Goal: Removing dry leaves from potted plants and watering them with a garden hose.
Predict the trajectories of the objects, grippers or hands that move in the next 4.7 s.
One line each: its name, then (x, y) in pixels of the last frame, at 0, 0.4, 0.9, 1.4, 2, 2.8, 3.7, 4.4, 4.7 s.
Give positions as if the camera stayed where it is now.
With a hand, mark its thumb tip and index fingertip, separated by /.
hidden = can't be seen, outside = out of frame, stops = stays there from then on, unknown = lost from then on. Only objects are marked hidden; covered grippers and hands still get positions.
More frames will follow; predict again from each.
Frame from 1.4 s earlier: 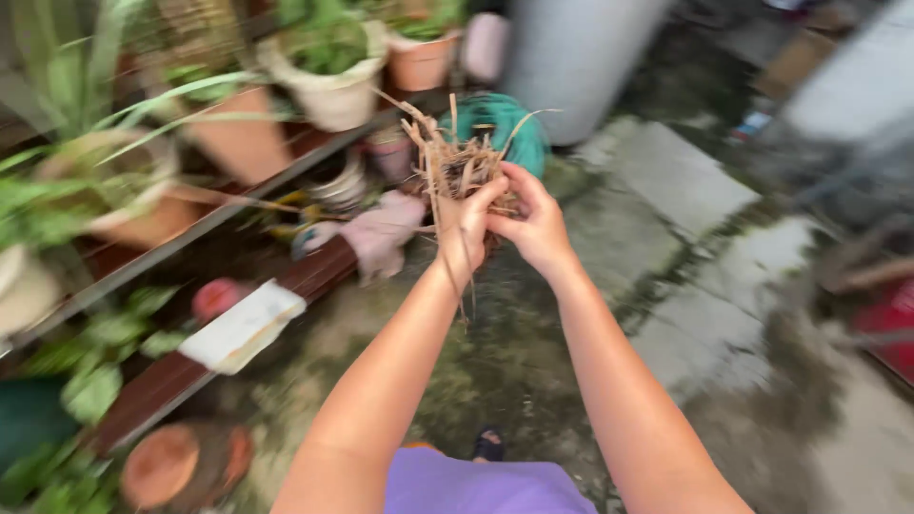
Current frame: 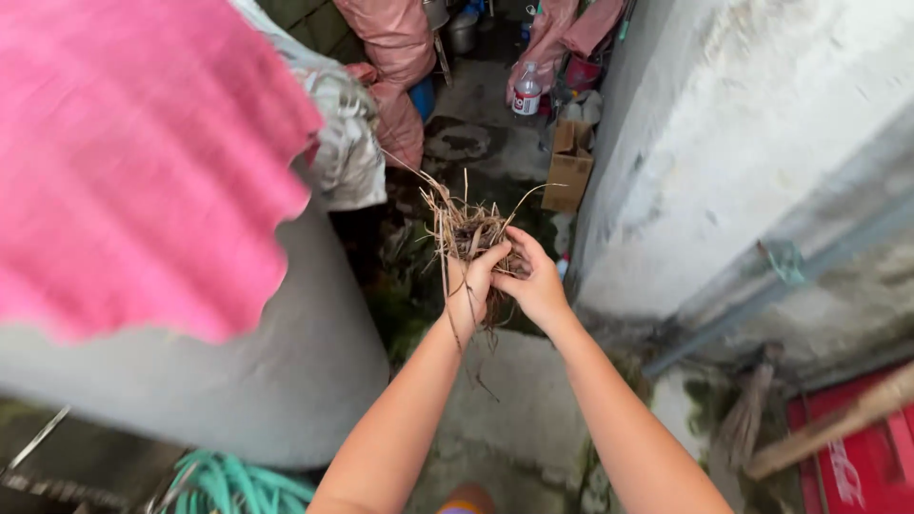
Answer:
bunch of dry leaves: (474, 236) (470, 25) outside outside outside (357, 30) outside stops
left hand: (505, 246)/(501, 230) (475, 89)/(473, 78) (430, 40)/(424, 35) (383, 23)/(380, 20) outside (344, 111)/(339, 109) (345, 48)/(344, 50) (342, 84)/(327, 73) (338, 124)/(312, 117)
right hand: (492, 277)/(507, 229) (466, 136)/(476, 101) (425, 74)/(429, 47) (381, 54)/(384, 33) outside (373, 50)/(364, 39) (351, 34)/(347, 31) (362, 48)/(355, 40) (327, 84)/(315, 77)

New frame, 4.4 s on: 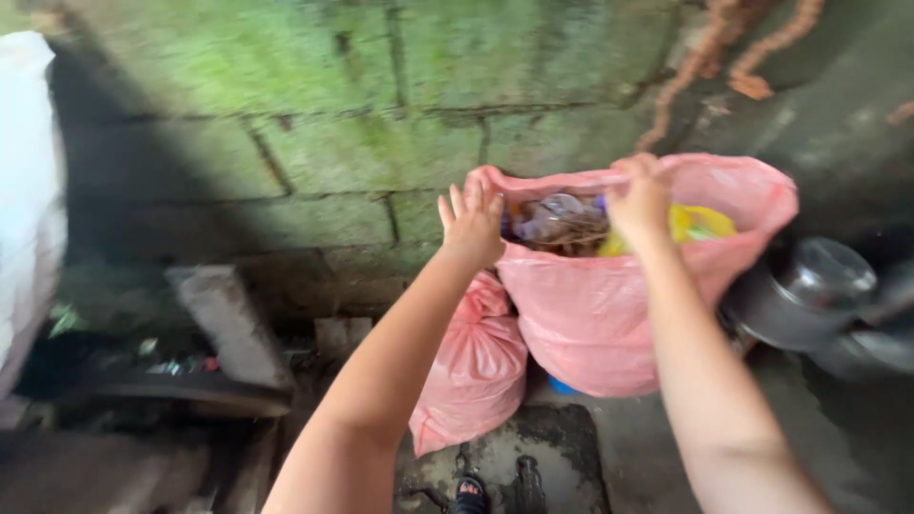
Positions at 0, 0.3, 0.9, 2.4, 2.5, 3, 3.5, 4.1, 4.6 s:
left hand: (493, 232)/(496, 193) (366, 323)/(333, 287) outside outside outside outside (47, 449)/(45, 439) (136, 369)/(141, 369) (149, 361)/(154, 358)
right hand: (607, 192)/(613, 170) (397, 266)/(386, 243) outside outside outside outside (56, 424)/(60, 401) (119, 369)/(126, 366) (126, 379)/(127, 377)

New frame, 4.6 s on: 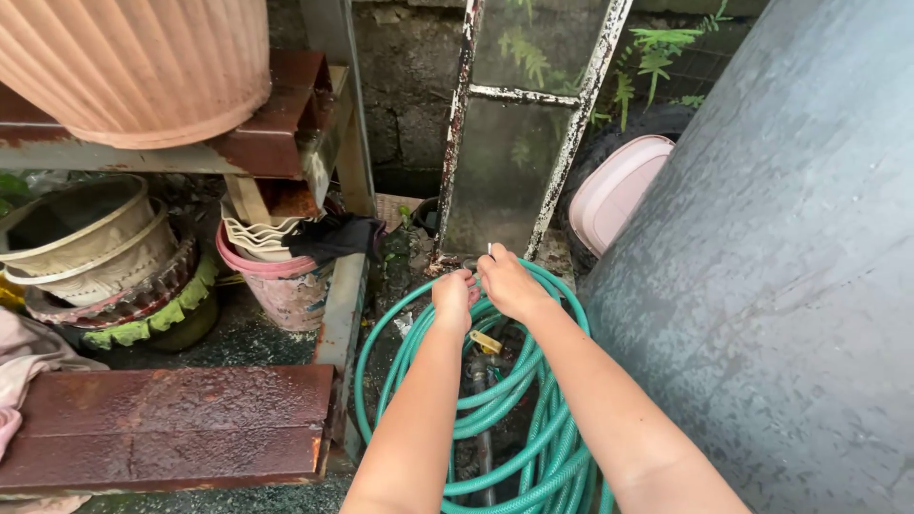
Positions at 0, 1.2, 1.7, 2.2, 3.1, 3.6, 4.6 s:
green garden hose: (493, 400) (511, 398) (502, 415) (516, 413) (516, 442) (500, 406) (502, 465)
left hand: (465, 272)/(470, 270) (460, 297)/(466, 296) (416, 269)/(422, 264) (463, 260)/(481, 278) (552, 354)/(547, 345) (498, 314)/(492, 310) (435, 247)/(446, 243)
right hand: (483, 277)/(484, 273) (552, 295)/(558, 285) (553, 371)/(564, 344) (518, 470)/(532, 429) (563, 362)/(564, 326) (545, 297)/(549, 281) (563, 482)/(578, 405)

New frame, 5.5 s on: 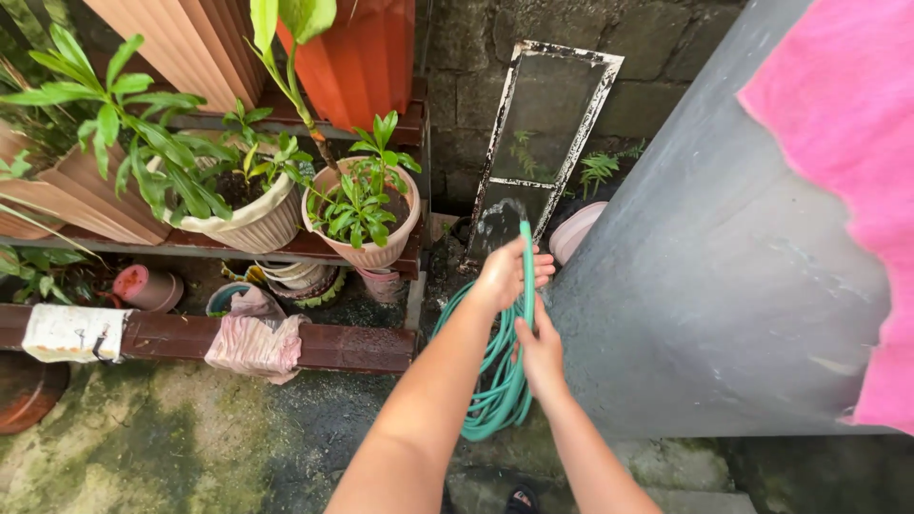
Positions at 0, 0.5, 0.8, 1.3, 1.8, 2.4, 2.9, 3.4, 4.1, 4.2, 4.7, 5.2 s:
green garden hose: (503, 364) (489, 354) (490, 362) (492, 364) (483, 361) (490, 335) (492, 308) (499, 304) (477, 350) (477, 358) (478, 362) (486, 363)
left hand: (521, 239)/(538, 252) (514, 250)/(522, 246) (507, 251)/(517, 250) (498, 242)/(506, 241) (471, 202)/(473, 203) (441, 172)/(426, 179) (385, 166)/(371, 167) (403, 152)/(387, 138) (406, 221)/(403, 221) (401, 217)/(398, 215) (406, 267)/(407, 268) (442, 264)/(440, 264)
right hand: (518, 323)/(531, 294) (486, 171)/(472, 166) (467, 154)/(486, 180) (490, 180)/(475, 192) (509, 224)/(512, 187) (469, 155)/(463, 137) (409, 84)/(400, 70) (427, 103)/(420, 88) (434, 194)/(423, 182) (409, 227)/(397, 212) (462, 219)/(458, 217) (491, 250)/(488, 247)

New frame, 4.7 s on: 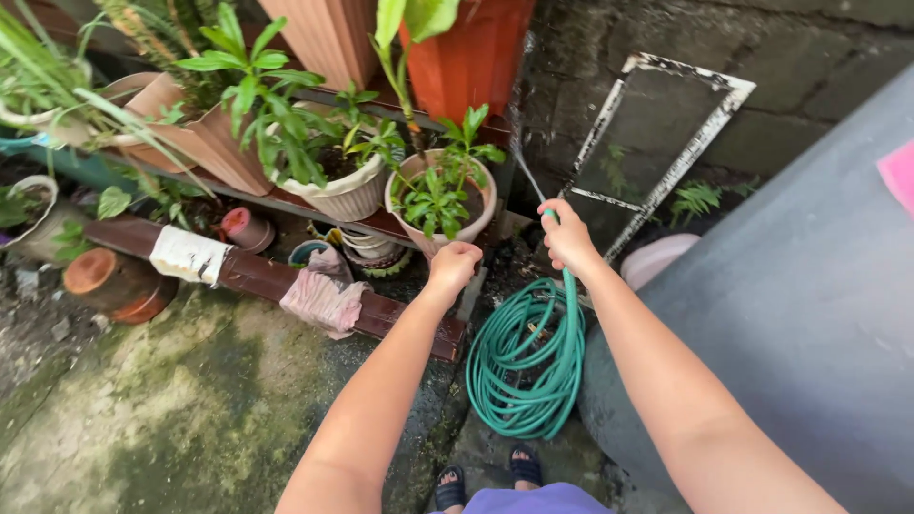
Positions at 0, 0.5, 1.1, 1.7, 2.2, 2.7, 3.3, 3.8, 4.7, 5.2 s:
green garden hose: (528, 360) (536, 363) (527, 368) (519, 379) (512, 372) (516, 371) (506, 370) (524, 364) (500, 387) (497, 386)
left hand: (478, 252)/(479, 253) (514, 256)/(512, 256) (486, 261)/(484, 263) (474, 260)/(480, 260) (465, 197)/(468, 217) (489, 93)/(486, 95) (475, 117)/(473, 118) (549, 143)/(548, 139) (420, 164)/(428, 155) (429, 141)/(443, 123)
right hand: (544, 216)/(540, 214) (566, 253)/(563, 250) (551, 255)/(544, 247) (521, 289)/(513, 278) (547, 268)/(540, 252) (535, 87)/(526, 63) (484, 70)/(472, 55) (579, 115)/(573, 101) (437, 154)/(427, 137) (406, 40)/(401, 15)

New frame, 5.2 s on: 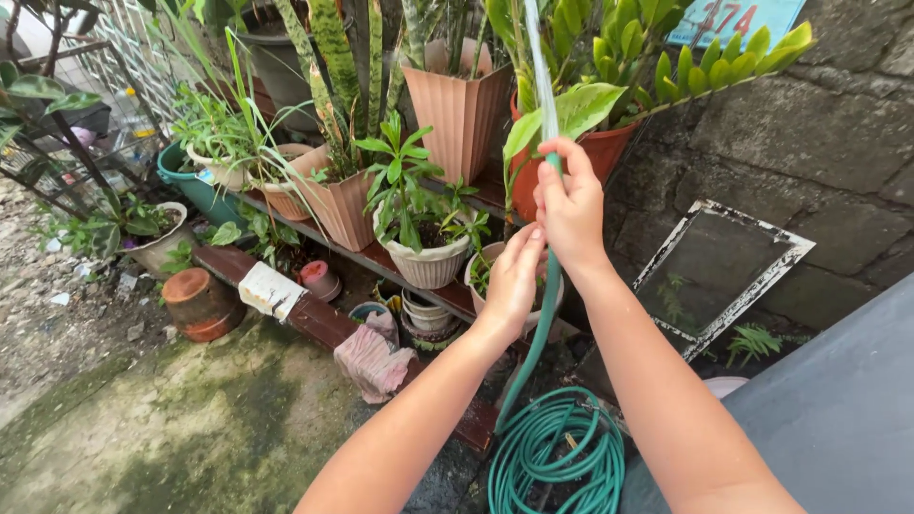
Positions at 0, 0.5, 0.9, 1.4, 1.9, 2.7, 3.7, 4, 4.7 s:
green garden hose: (554, 443) (543, 454) (536, 470) (529, 483) (526, 481) (512, 468) (527, 449) (531, 457) (533, 469)
left hand: (536, 234)/(545, 225) (525, 181)/(533, 175) (502, 314)/(502, 309) (504, 352)/(513, 353) (457, 323)/(466, 323) (443, 257)/(451, 250) (443, 209)/(454, 204) (453, 208)/(461, 201) (411, 210)/(412, 192)
right hand: (542, 165)/(542, 150) (524, 180)/(522, 167) (492, 312)/(485, 303) (500, 351)/(495, 340) (456, 327)/(448, 315) (441, 258)/(436, 241) (447, 204)/(444, 197) (457, 203)/(454, 194) (411, 207)/(405, 197)

